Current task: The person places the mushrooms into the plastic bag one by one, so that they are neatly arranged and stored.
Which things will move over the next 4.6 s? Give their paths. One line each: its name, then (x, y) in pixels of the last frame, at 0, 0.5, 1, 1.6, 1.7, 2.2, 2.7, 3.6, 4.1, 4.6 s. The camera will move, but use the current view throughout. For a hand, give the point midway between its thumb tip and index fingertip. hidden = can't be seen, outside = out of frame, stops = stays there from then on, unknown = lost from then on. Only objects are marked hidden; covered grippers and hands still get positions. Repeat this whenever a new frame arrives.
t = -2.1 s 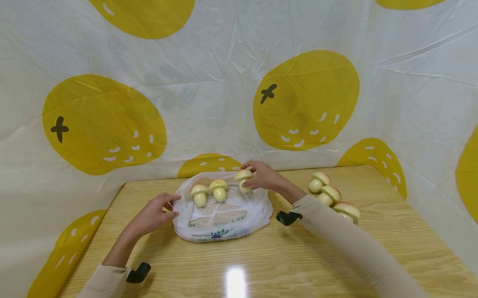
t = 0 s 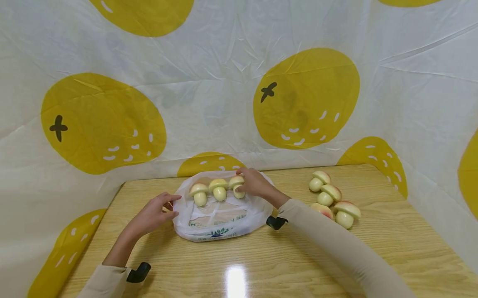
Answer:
right hand: (240, 182) (241, 182) (250, 178) (267, 173) (270, 173) (286, 172) (302, 172) (316, 172) (321, 174) (322, 174)

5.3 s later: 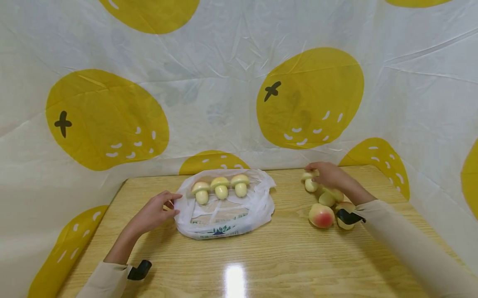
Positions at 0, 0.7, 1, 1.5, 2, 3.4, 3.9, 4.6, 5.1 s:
small yellow toy mushroom: (310, 180) (307, 183) (304, 184) (299, 180) (291, 174) (262, 171) (258, 177) (258, 181) (258, 182)
right hand: (315, 176) (309, 180) (306, 181) (301, 177) (292, 170) (265, 168) (261, 174) (262, 178) (263, 180)

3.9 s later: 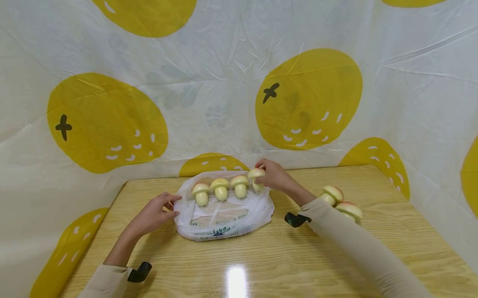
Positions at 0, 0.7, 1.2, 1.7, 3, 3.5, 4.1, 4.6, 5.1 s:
red-topped yellow toy mushroom: (331, 195) (331, 195) (331, 195) (331, 195) (331, 195) (331, 195) (331, 195) (328, 194) (321, 192)
right hand: (260, 175) (262, 180) (263, 181) (262, 182) (296, 184) (315, 186) (337, 187) (335, 186) (329, 188)

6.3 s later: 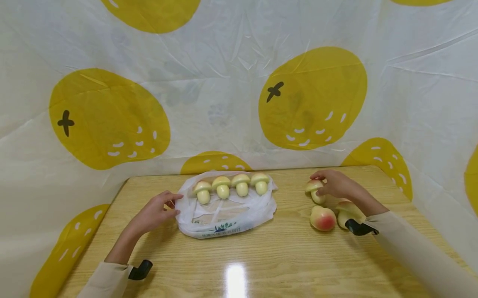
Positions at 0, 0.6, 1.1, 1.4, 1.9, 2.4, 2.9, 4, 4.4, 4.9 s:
red-topped yellow toy mushroom: (316, 190) (315, 190) (312, 185) (306, 179) (294, 177) (282, 179) (271, 182) (246, 188) (238, 191) (228, 196)
right hand: (319, 187) (316, 188) (312, 181) (308, 176) (296, 173) (285, 176) (273, 180) (247, 186) (238, 189) (228, 194)

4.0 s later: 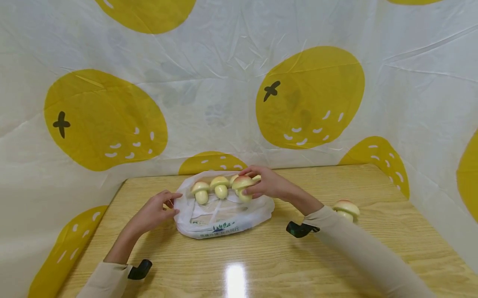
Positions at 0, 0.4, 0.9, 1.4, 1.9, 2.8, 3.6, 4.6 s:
red-topped yellow toy mushroom: (243, 187) (236, 190) (226, 195) (216, 202) (208, 210) (201, 212) stops
right hand: (245, 185) (236, 188) (226, 193) (216, 200) (208, 208) (205, 208) (211, 206) (234, 201)

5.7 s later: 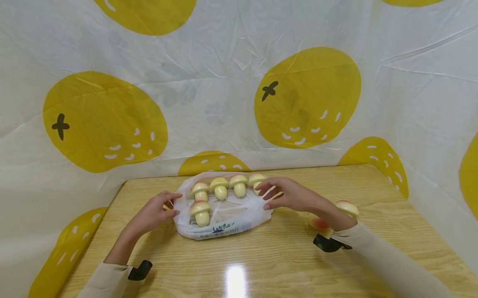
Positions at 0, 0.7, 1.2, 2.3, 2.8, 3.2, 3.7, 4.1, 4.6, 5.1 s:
red-topped yellow toy mushroom: (320, 221) (320, 221) (320, 221) (318, 218) (307, 216) (303, 215) (303, 214) (304, 212) (305, 210) (300, 206)
right hand: (265, 200) (288, 207) (305, 212) (325, 212) (317, 211) (311, 212) (310, 211) (307, 210) (307, 208) (302, 204)

